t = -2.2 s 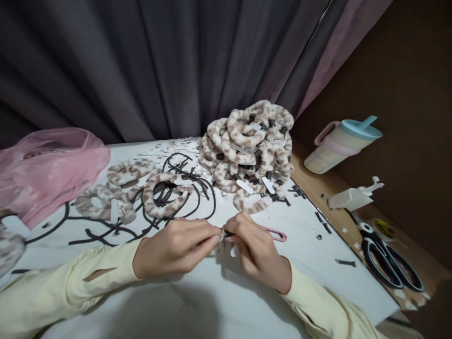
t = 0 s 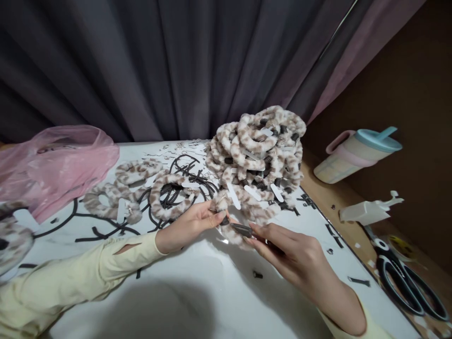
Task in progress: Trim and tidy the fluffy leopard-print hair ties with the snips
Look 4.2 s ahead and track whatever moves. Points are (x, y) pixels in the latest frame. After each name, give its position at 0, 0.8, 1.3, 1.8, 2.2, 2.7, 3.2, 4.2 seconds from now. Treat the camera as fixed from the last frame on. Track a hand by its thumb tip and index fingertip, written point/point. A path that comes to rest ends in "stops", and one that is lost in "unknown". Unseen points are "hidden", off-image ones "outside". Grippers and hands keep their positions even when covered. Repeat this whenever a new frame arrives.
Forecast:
fluffy leopard-print hair tie: (232, 222) (232, 223) (233, 225) (231, 226) (225, 222) (221, 229) (223, 243) (227, 235)
pink thread snips: (251, 234) (244, 229) (242, 228) (237, 228) (229, 225) (285, 229) (277, 245) hidden
left hand: (232, 215)/(235, 215) (228, 213)/(232, 213) (226, 212)/(229, 220) (226, 211)/(228, 224) (225, 209)/(229, 218) (227, 220)/(229, 219) (204, 244)/(232, 232) (234, 231)/(230, 238)
right hand: (256, 242)/(246, 231) (244, 235)/(239, 230) (244, 233)/(238, 228) (240, 234)/(234, 229) (231, 230)/(228, 221) (278, 229)/(281, 235) (246, 254)/(242, 224) (264, 216)/(259, 218)

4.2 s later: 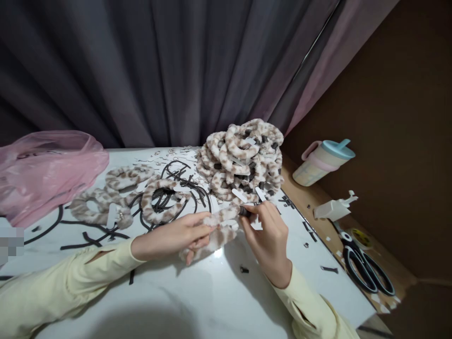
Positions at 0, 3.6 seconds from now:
right hand: (248, 214)/(244, 215) (54, 213)/(60, 216)

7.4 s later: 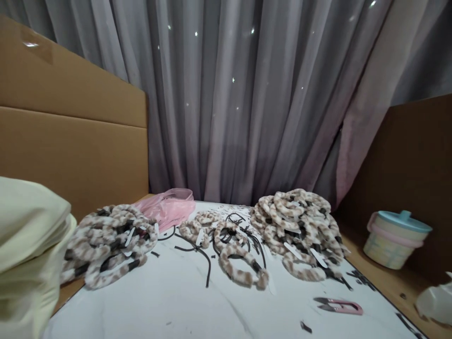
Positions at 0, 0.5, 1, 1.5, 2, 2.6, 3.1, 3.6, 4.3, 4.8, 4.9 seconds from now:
fluffy leopard-print hair tie: (242, 266) (242, 266) (249, 275) (237, 278) (234, 278) (236, 276) (244, 289) (240, 292) (256, 290) (263, 307) (263, 307)
black cord strip: hidden hidden (326, 287) (257, 279) (256, 281) (262, 277) (261, 277) (263, 270) (264, 271) (264, 280) (264, 280)

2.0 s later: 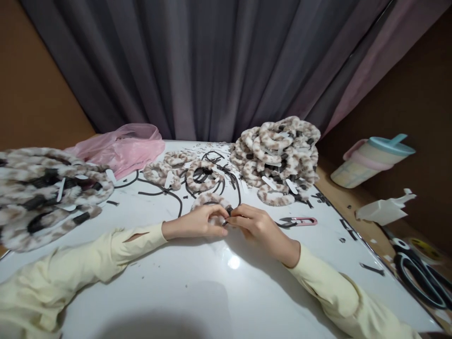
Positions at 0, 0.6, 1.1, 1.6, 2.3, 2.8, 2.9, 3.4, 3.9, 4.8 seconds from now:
fluffy leopard-print hair tie: (212, 209) (213, 207) (220, 216) (216, 220) (231, 217) (236, 228) (236, 228) (224, 211) (209, 214) (225, 209)
black cord strip: (230, 216) (237, 212) (235, 213) (238, 209) (240, 209) (239, 218) (239, 218) (249, 220) (250, 220) (238, 216)
left hand: (229, 231)/(229, 221) (228, 227)/(227, 224) (233, 225)/(231, 217) (233, 206)/(234, 211) (232, 218)/(231, 219) (229, 231)/(241, 224) (227, 231)/(241, 228) (229, 206)/(224, 215) (226, 198)/(220, 202) (223, 209)/(224, 207)
right hand: (238, 219)/(228, 227) (248, 214)/(236, 219) (247, 214)/(232, 216) (256, 213)/(237, 212) (261, 214)/(240, 211) (250, 214)/(234, 210) (246, 216)/(232, 213) (254, 216)/(235, 210) (230, 221)/(221, 204) (230, 215)/(228, 221)

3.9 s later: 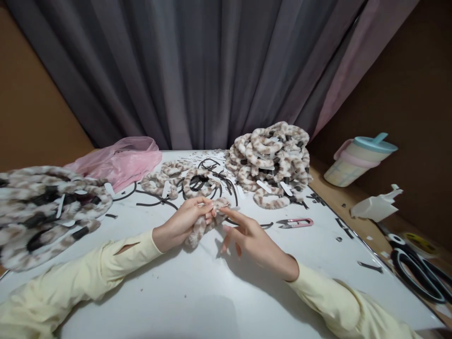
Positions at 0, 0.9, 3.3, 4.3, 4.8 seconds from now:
fluffy leopard-print hair tie: (207, 221) (224, 215) (230, 228) (229, 225) (213, 233)
black cord strip: (244, 224) (233, 221) (232, 223) (228, 225) (220, 220)
left hand: (219, 204)/(214, 209) (217, 215)/(219, 213) (218, 238)/(232, 237) (225, 238)/(230, 233) (223, 202)/(217, 211)
right hand: (225, 226)/(216, 210) (224, 220)/(223, 227) (271, 252)/(255, 249) (241, 225)/(229, 228) (235, 219)/(227, 210)

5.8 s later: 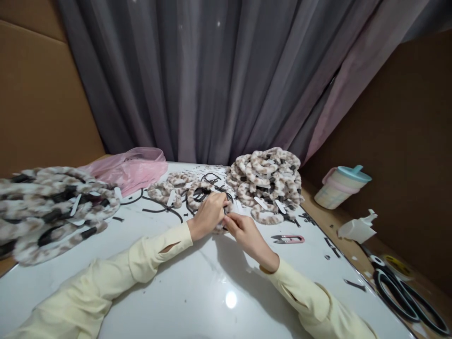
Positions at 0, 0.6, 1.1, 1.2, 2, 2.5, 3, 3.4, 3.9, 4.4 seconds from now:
fluffy leopard-print hair tie: (222, 218) (227, 238) (231, 238) (231, 237) (235, 227) (231, 227) (228, 228) (226, 228) (224, 226) (222, 228)
black cord strip: (226, 211) (235, 216) (236, 218) (235, 217) (238, 219) (232, 220) (228, 224) (225, 225) (225, 226) (220, 228)
left hand: (223, 203)/(226, 208) (229, 216)/(229, 224) (229, 220)/(236, 224) (228, 218)/(232, 225) (233, 224)/(240, 223) (229, 220)/(231, 221) (225, 220)/(227, 230) (226, 229)/(226, 228) (224, 214)/(220, 225) (222, 210)/(216, 222)
right hand: (225, 217)/(231, 230) (251, 218)/(234, 223) (245, 221)/(236, 228) (243, 217)/(233, 220) (246, 225)/(236, 227) (241, 225)/(232, 228) (238, 229)/(229, 233) (232, 229)/(229, 236) (232, 225)/(226, 220) (221, 229)/(217, 236)

